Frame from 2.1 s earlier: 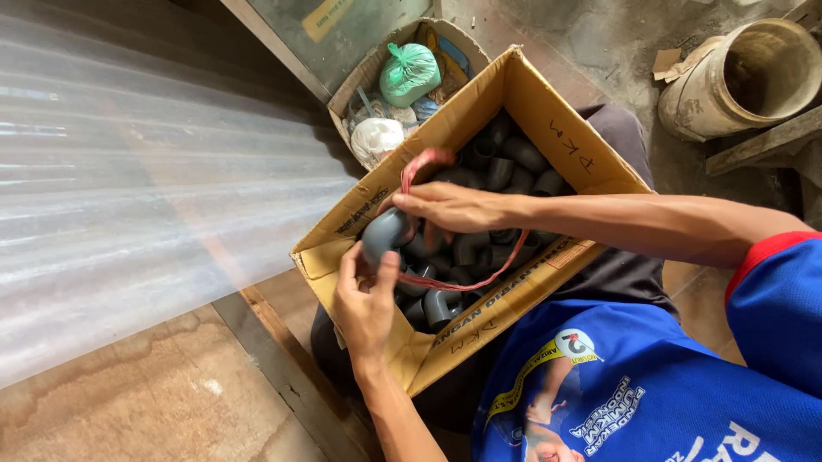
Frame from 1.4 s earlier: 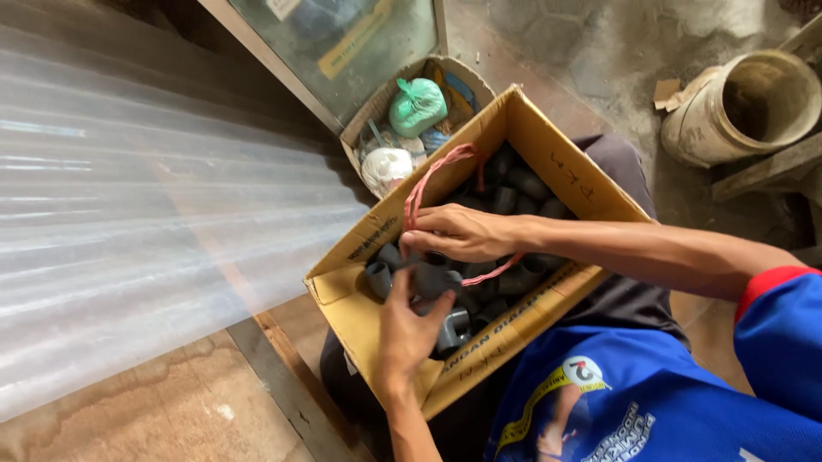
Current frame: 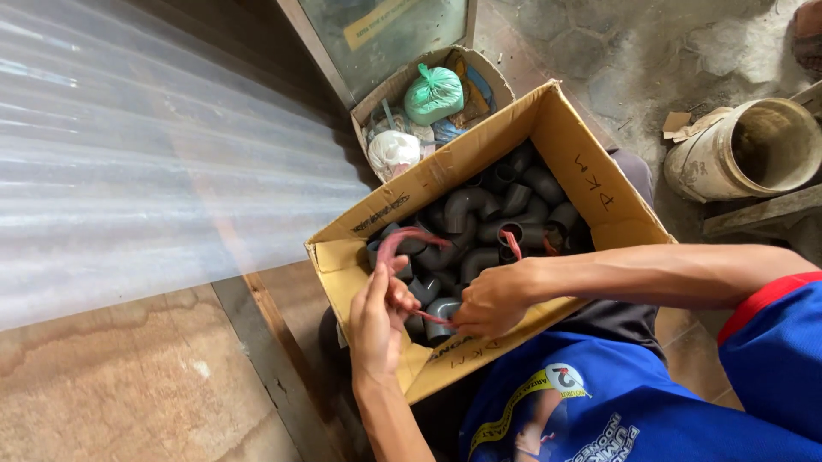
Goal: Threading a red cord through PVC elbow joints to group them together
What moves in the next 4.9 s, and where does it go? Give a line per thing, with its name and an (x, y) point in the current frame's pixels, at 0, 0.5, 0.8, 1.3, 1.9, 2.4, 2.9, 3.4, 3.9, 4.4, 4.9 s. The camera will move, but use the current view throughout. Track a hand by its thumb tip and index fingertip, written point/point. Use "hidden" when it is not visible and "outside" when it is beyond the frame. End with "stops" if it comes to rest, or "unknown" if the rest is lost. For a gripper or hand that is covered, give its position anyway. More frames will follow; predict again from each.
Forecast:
red plastic cord: (396, 244) (436, 346) (441, 346) (437, 350) (472, 325) (414, 216) (417, 231) (441, 195) (421, 225) (400, 297) (401, 301)
gray PVC elbow joint: hidden (453, 224) (451, 222) (441, 230) (429, 278) (404, 264) (423, 274) (447, 285) (467, 288) (551, 244) (499, 269)
left hand: (381, 266)/(406, 258) (385, 280)/(412, 284) (393, 289)/(417, 296) (406, 295)/(427, 307) (434, 292)/(425, 301) (410, 297)/(402, 266) (433, 299)/(420, 279) (454, 310)/(442, 289) (479, 283)/(464, 288) (490, 283)/(494, 250) (380, 300)/(401, 279)
right hand: (460, 332)/(475, 324) (473, 222)/(443, 209) (470, 216)/(444, 197) (447, 249)/(438, 222) (448, 298)/(418, 272) (439, 144)/(439, 175) (427, 251)/(453, 271) (430, 222)/(431, 245) (439, 260)/(452, 270) (431, 342)/(436, 341) (437, 339)/(460, 331)

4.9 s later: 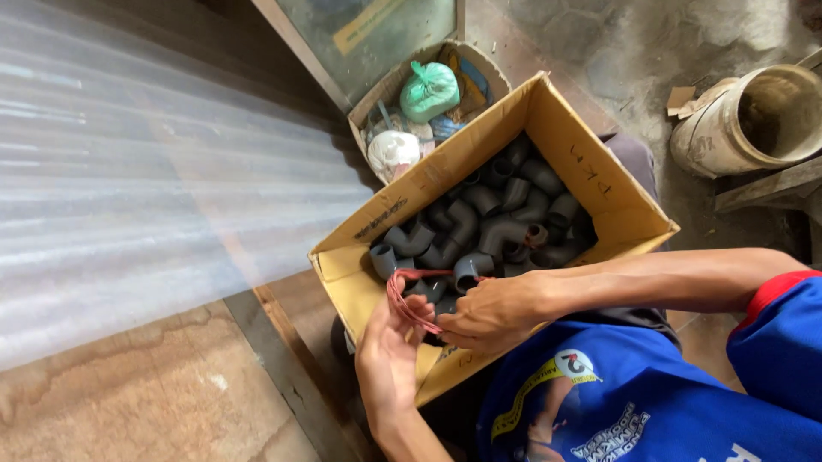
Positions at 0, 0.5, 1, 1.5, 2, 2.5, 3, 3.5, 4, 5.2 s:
red plastic cord: (405, 305) (418, 322) (437, 341) (439, 336) (458, 341) (463, 336) (445, 204) (427, 202) (440, 164) (364, 293)
gray PVC elbow joint: hidden hidden hidden (423, 212) (416, 224) (410, 249) (416, 250) (422, 260) (458, 284) hidden
left hand: (383, 306)/(403, 283) (369, 269)/(393, 266) (363, 273)/(372, 273) (360, 279)/(377, 276) (387, 263)/(403, 257) (401, 256)/(415, 272) (422, 265)/(413, 263) (442, 273)/(417, 259) (473, 295)/(448, 274) (355, 333)/(377, 334)
right hand: (442, 340)/(465, 331) (490, 286)/(485, 283) (415, 235)/(397, 240) (440, 195)/(437, 213) (436, 209)/(413, 214) (429, 227)/(399, 241) (452, 111)/(481, 147) (416, 183)/(419, 215) (429, 238)/(457, 266) (416, 270)/(377, 251)

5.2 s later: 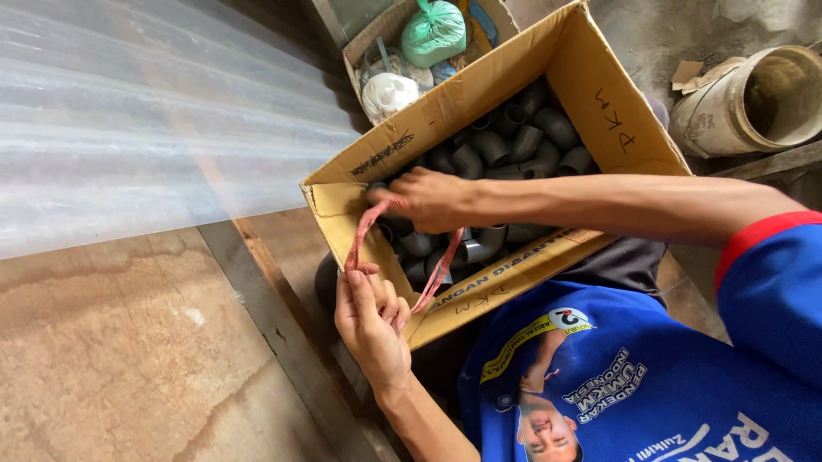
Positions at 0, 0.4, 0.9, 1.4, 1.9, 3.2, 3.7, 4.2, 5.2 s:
red plastic cord: (366, 231) (375, 223) (410, 223) (473, 254) (521, 202) (422, 242) (414, 233) (430, 225) (457, 252)
gray PVC elbow joint: (383, 198) (436, 178) (433, 151) (438, 199) (456, 247) (477, 221) stops
gray PVC elbow joint: hidden hidden hidden hidden hidden hidden (446, 178) (462, 180) (461, 211)
left hand: (355, 273)/(377, 276) (366, 257)/(390, 264) (395, 252)/(416, 267) (424, 202)/(429, 220) (461, 266)/(457, 230) (429, 291)/(438, 281) (408, 277)/(434, 281) (428, 261)/(454, 268) (487, 252)/(470, 285)
right hand: (414, 219)/(374, 195) (449, 179)/(447, 193) (444, 160)/(419, 150) (452, 213)/(411, 195) (537, 233)/(537, 235) (414, 206)/(407, 205) (474, 194)/(461, 169) (480, 200)/(452, 186) (487, 215)/(457, 224)

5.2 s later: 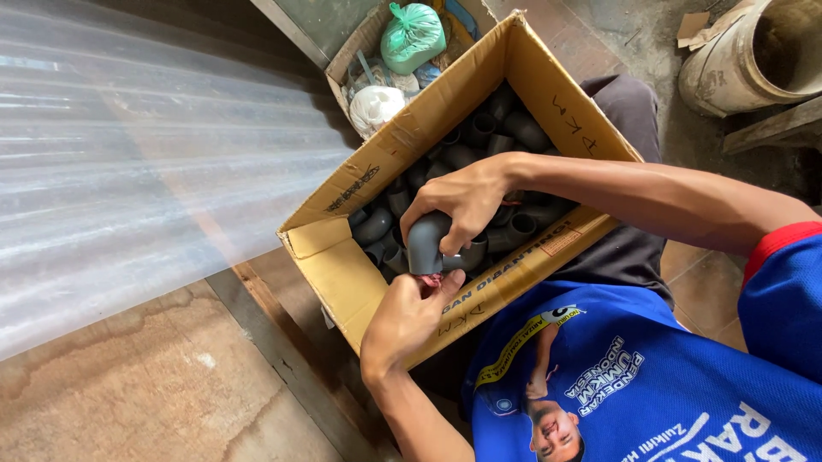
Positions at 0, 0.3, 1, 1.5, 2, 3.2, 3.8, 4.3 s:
red plastic cord: (430, 280) (384, 259) (407, 289) (428, 255) (392, 259) (349, 248) (390, 249) (397, 267)
gray PVC elbow joint: (426, 243) (407, 213) (411, 243) (408, 268) (429, 295) stops
gray PVC elbow joint: hidden hidden hidden hidden hidden (410, 187) (409, 204) (409, 225)
left hand: (459, 277)/(447, 311) (403, 271)/(421, 279) (425, 293)/(416, 276) (425, 279)/(410, 256) (402, 292)/(432, 291) (361, 299)/(385, 295) (392, 267)/(421, 274) (375, 247)/(419, 261)
right hand: (447, 247)/(423, 256) (422, 233)/(398, 227) (435, 245)/(391, 248) (452, 252)/(473, 259) (360, 235)/(401, 248) (387, 171)/(406, 210) (386, 194)/(418, 206) (393, 234)/(425, 229)

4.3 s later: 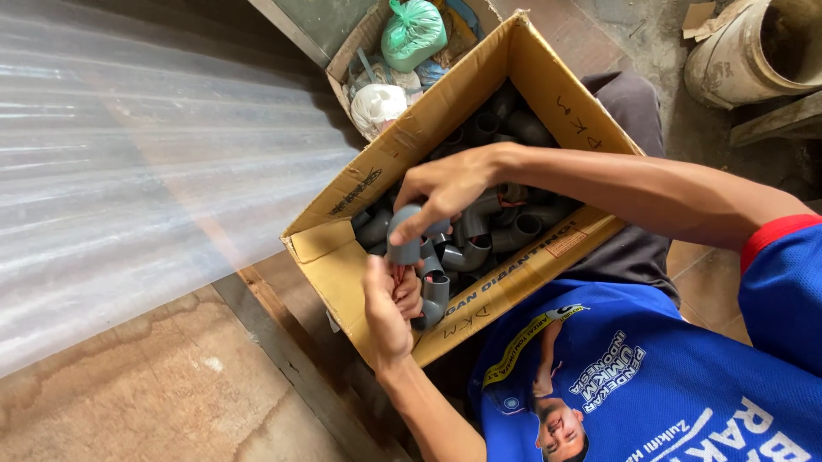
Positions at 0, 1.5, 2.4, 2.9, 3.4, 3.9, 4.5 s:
red plastic cord: (398, 273) (362, 251) (379, 256) (383, 248) (399, 255) (413, 238) (434, 211)
gray PVC elbow joint: (410, 231) (422, 304) stops
gray PVC elbow joint: hidden (427, 187) (408, 202) (413, 179) (406, 217) (406, 237) (426, 238)
left hand: (376, 254)/(421, 267) (379, 297)/(405, 314) (386, 305)/(417, 308) (388, 299)/(417, 298) (384, 256)/(415, 272) (396, 254)/(412, 265) (435, 268)/(445, 237)
right hand: (393, 242)/(426, 236) (411, 181)/(453, 162) (423, 215)/(405, 198) (437, 191)/(401, 166) (433, 219)/(386, 204) (424, 265)/(433, 213) (425, 200)/(475, 194)

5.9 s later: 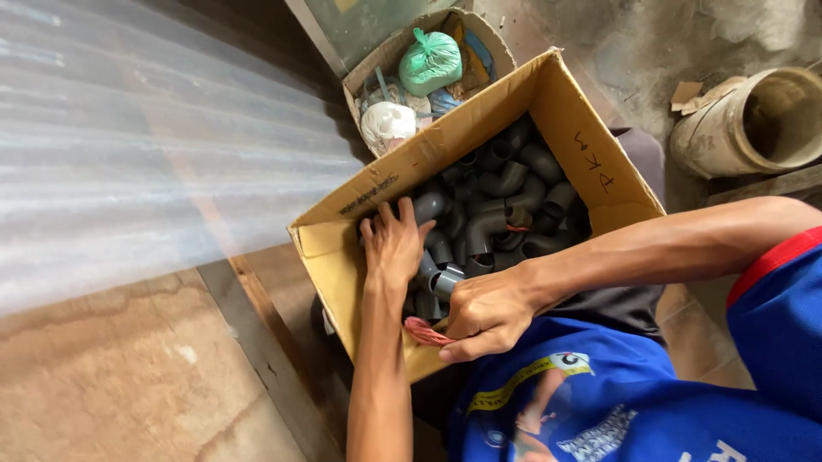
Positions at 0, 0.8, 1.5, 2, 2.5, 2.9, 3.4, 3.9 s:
red plastic cord: (424, 332) (429, 219) (446, 168) (425, 153) (378, 244) (424, 296) (453, 289) (470, 216)
gray PVC elbow joint: (447, 282) hidden hidden (471, 304) (391, 275) (390, 269) (398, 275) hidden
gray PVC elbow joint: hidden (426, 275) (468, 270) (423, 263) (370, 195) (385, 197) (391, 206) hidden
left hand: (435, 223)/(402, 204) (462, 281)/(419, 237) (500, 282)/(455, 250) (450, 271)/(420, 233) (366, 184)/(378, 185) (385, 182)/(394, 201) (406, 199)/(386, 217) (448, 215)/(415, 205)
right hand: (439, 358)/(480, 338) (453, 275)/(463, 272) (458, 212)/(462, 241) (425, 191)/(402, 214) (411, 299)/(411, 264) (450, 333)/(467, 317) (498, 314)/(471, 322) (476, 286)/(464, 295)

